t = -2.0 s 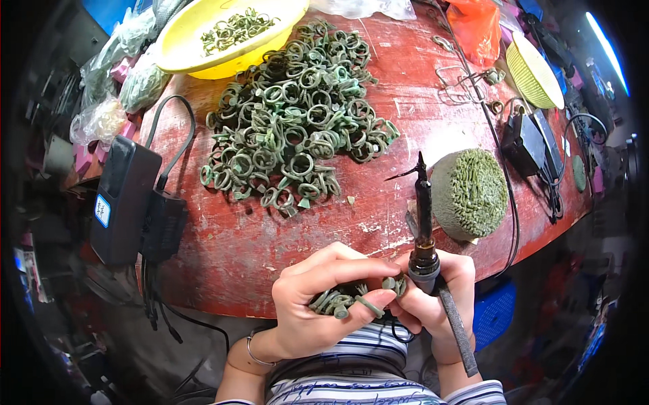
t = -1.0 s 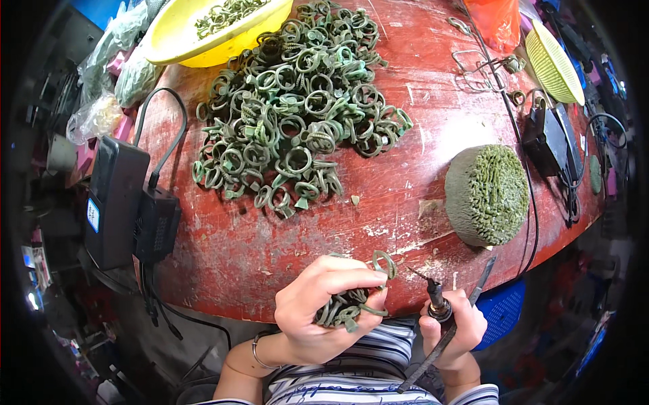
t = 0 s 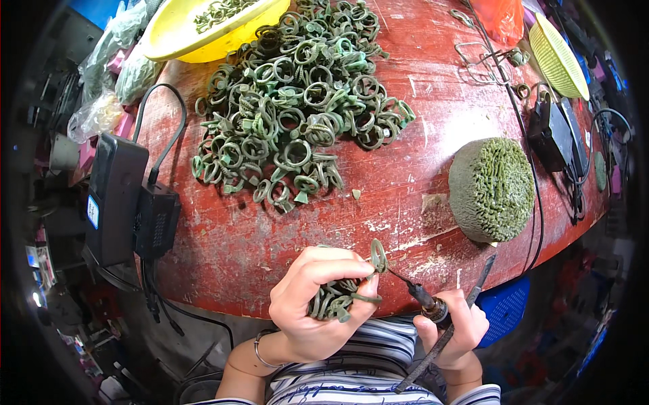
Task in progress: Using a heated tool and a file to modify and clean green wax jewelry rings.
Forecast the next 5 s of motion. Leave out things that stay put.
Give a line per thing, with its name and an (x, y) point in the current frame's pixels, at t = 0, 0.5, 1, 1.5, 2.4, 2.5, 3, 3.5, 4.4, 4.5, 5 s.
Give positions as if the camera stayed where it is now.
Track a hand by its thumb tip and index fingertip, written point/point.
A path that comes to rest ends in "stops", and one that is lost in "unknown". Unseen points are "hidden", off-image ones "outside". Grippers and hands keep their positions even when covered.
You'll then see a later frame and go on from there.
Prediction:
black soldering iron: (430, 304) (425, 302) (518, 243) (512, 95) (513, 109) stops
flat metal file: (449, 330) (446, 330) (513, 297) (521, 134) (429, 207) (423, 224) (414, 238) stops
handful of green wax rings: (338, 299) (337, 300) (332, 287) (326, 285) (342, 333) (345, 331) outside (229, 5) stops
left hand: (371, 281)/(364, 264) (366, 289)/(362, 267) (368, 273)/(361, 261) (367, 282)/(362, 268) (377, 337)/(373, 353) (375, 333)/(386, 347) outside outside (432, 379)/(432, 379) (431, 374)/(432, 374) (417, 364)/(430, 364)
right hand: (400, 320)/(433, 301) (397, 318)/(430, 298) (507, 255)/(510, 241) (511, 106)/(517, 125) (430, 231)/(427, 212) (431, 233)/(427, 213) (429, 282)/(425, 275) (450, 308)/(437, 306) (427, 357)/(450, 353) (431, 353)/(449, 348) (433, 338)/(450, 337)

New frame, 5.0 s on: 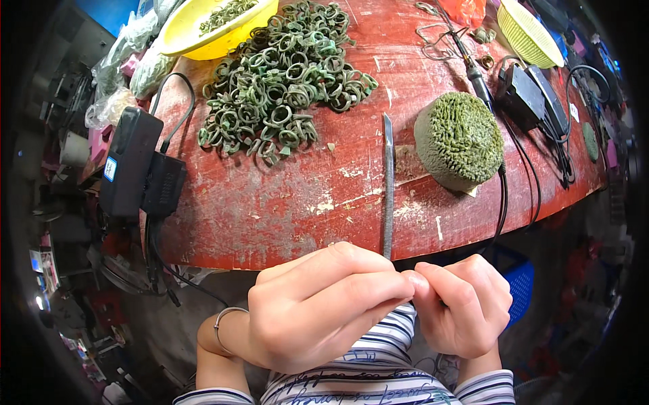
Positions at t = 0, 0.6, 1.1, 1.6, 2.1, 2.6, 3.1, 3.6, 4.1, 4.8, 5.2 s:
left hand: (396, 294)/(405, 282) (386, 284)/(396, 277) (386, 306)/(393, 297) (389, 345)/(404, 338) (402, 350)/(407, 349) (400, 353)/(408, 348) (396, 345)/(401, 348) (390, 353)/(398, 353) (387, 335)/(395, 333) (391, 373)/(399, 354) (384, 376)/(387, 360)
right hand: (411, 269)/(428, 265) (402, 266)/(420, 260) (390, 311)/(402, 295) (395, 354)/(401, 354) (394, 371)/(416, 366) (395, 367)/(414, 362) (386, 362)/(405, 358) (388, 362)/(407, 357) (380, 371)/(380, 360) (395, 365)/(412, 341) (393, 375)/(413, 349)

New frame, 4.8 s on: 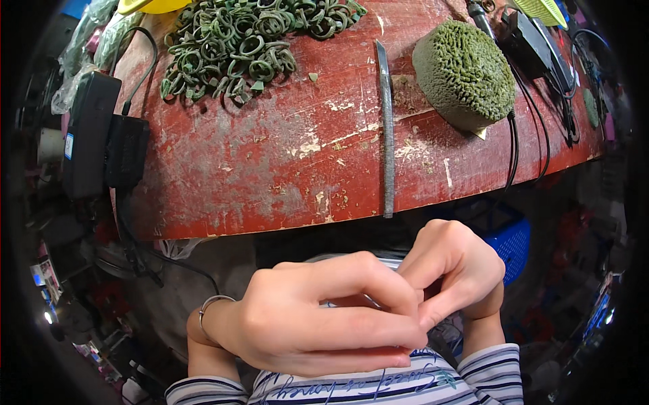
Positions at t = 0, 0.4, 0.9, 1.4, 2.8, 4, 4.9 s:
left hand: (406, 356)/(416, 334) (399, 362)/(402, 343) (394, 348)/(395, 333) (377, 327)/(392, 316) (375, 285)/(374, 269) (379, 269)/(379, 249) (367, 226)/(364, 214)
right hand: (409, 345)/(425, 311) (407, 357)/(428, 322) (396, 339)/(431, 321) (382, 305)/(419, 274) (413, 249)/(429, 246) (410, 230)/(441, 232) (410, 196)/(422, 203)

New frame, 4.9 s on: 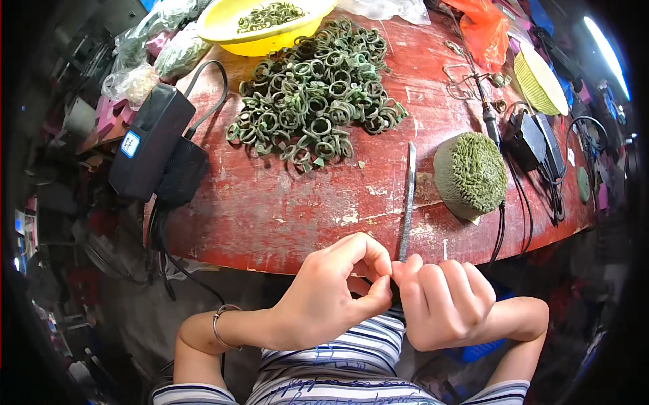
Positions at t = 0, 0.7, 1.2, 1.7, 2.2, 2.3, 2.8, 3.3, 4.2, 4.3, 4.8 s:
left hand: (384, 280)/(384, 272) (398, 310)/(377, 312) (391, 328)/(364, 335) (399, 351)/(379, 352) (403, 328)/(381, 334) (401, 314)/(378, 318) (340, 264)/(363, 258) (336, 261)/(350, 266) (326, 268)/(343, 258) (318, 257)/(337, 249) (302, 218)/(316, 205)
right hand: (419, 262)/(426, 267) (420, 290)/(434, 281) (400, 295)/(424, 286) (420, 314)/(436, 307) (417, 296)/(422, 284) (407, 287)/(416, 278) (421, 258)/(409, 248) (407, 269)/(386, 279) (443, 365)/outside (442, 364)/outside (474, 275)/(383, 279)

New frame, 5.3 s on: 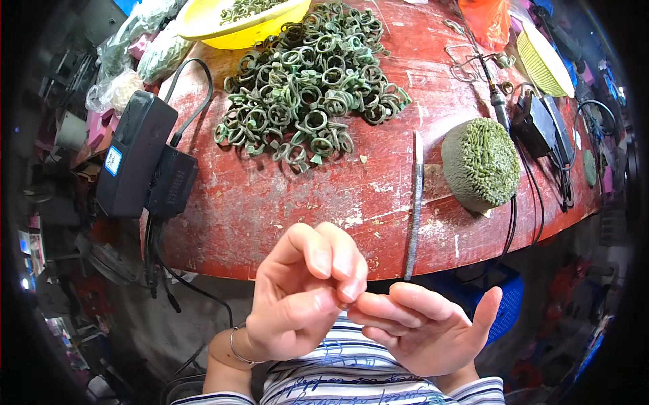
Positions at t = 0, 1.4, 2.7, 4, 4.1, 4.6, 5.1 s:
flat metal file: (417, 207) (417, 207) (417, 207) (483, 278) (466, 285) (420, 280) (435, 275)
large pile of green wax rings: (307, 85) (307, 85) (321, 80) (354, 107) stops
green wax ring: hidden hidden hidden (347, 216) (348, 221) (389, 242) (399, 257)
left hand: (331, 298)/(312, 268) (381, 308)/(375, 237) (265, 90)/(234, 73) (345, 220)/(342, 208) (345, 224)/(342, 212) (368, 259)/(367, 229) (388, 273)/(386, 237)
right hand: (510, 281)/(388, 288) (501, 274)/(418, 283) (417, 267)/(415, 244) (455, 244)/(453, 239) (427, 256)/(423, 244) (381, 266)/(396, 244) (389, 282)/(403, 255)

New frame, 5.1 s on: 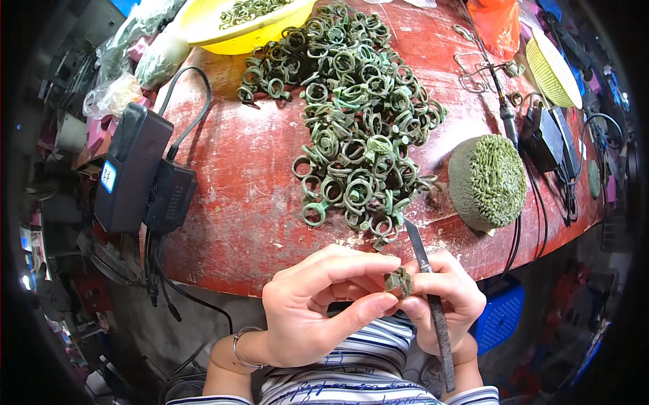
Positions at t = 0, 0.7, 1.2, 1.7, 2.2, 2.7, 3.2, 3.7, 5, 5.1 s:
black soldering iron: (506, 112) (506, 112) (506, 112) (506, 112) (506, 112) (506, 112) (506, 112) (506, 112) (483, 240) (453, 265)
flat metal file: (434, 302) (500, 315) (507, 305) (510, 298) (509, 297) (511, 302) (511, 299) (462, 306) (500, 297) (471, 301)
green wax ring: (399, 281) (405, 295) (413, 300) (415, 300) (415, 304) (417, 302) (418, 304) (417, 301) (387, 246) (382, 245)
left hand: (386, 298)/(386, 263) (396, 298)/(399, 268) (401, 289)/(412, 278) (402, 293)/(422, 277) (404, 298)/(424, 281) (406, 297)/(426, 281) (411, 302)/(430, 285) (399, 293)/(430, 288) (387, 261)/(383, 234) (375, 260)/(368, 236)
right hand: (388, 304)/(403, 279) (475, 318)/(465, 299) (491, 319)/(470, 300) (489, 307)/(465, 299) (482, 306)/(460, 298) (496, 311)/(477, 296) (492, 312)/(465, 298) (413, 303)/(428, 283) (463, 265)/(491, 245) (426, 291)/(467, 269)

